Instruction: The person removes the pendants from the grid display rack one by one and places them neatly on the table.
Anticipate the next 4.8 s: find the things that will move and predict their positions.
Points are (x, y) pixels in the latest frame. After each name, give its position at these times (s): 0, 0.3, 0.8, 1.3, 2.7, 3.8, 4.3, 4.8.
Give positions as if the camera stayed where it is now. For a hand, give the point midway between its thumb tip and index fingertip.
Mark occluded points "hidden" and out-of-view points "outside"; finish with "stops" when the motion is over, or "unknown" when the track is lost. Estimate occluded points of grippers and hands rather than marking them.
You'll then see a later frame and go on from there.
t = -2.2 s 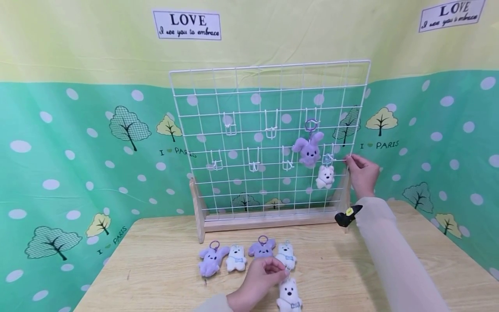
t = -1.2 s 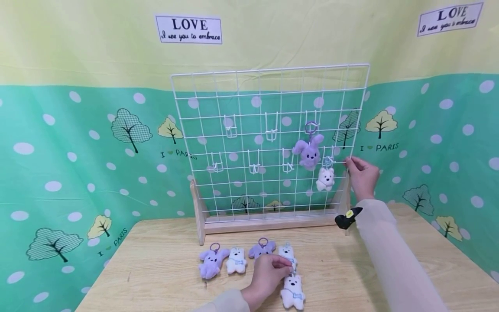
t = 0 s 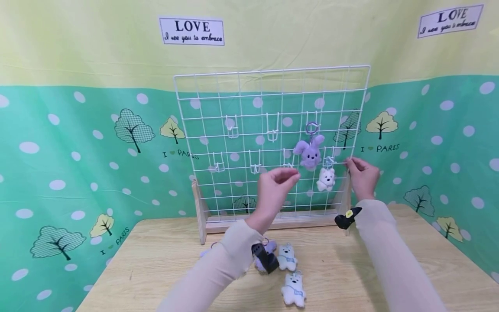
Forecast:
purple plush bunny pendant: (310, 155) (310, 155) (310, 155) (312, 154) (311, 175) (268, 258) (267, 300) (269, 296)
left hand: (299, 174) (302, 146) (307, 128) (308, 125) (310, 136) (267, 227) (266, 273) (267, 271)

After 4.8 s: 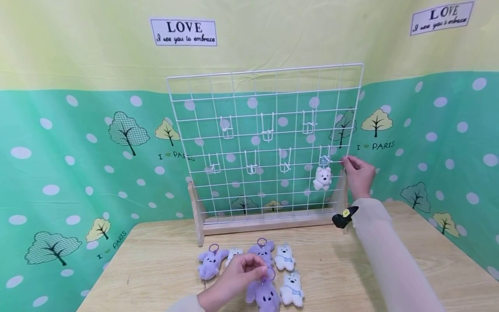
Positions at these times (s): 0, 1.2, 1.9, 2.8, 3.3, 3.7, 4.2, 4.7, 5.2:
white plush bear pendant: (322, 179) (322, 179) (322, 179) (326, 177) (330, 177) (332, 176) (331, 175) (337, 176) (326, 186)
left hand: (265, 272) (278, 235) (315, 183) (323, 159) (325, 159) (326, 158) (329, 159) (334, 159) (323, 164)

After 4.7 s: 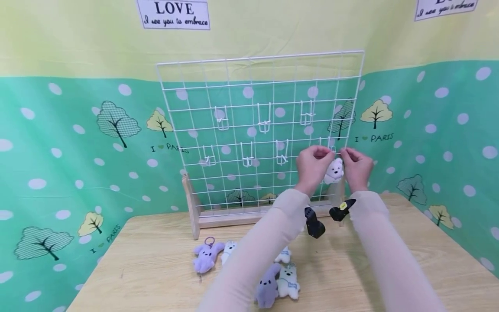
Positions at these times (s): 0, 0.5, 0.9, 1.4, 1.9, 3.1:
white plush bear pendant: (334, 170) (323, 180) (294, 202) (257, 247) (239, 279) (238, 290)
left hand: (332, 152) (322, 158) (289, 183) (251, 229) (233, 265) (238, 267)

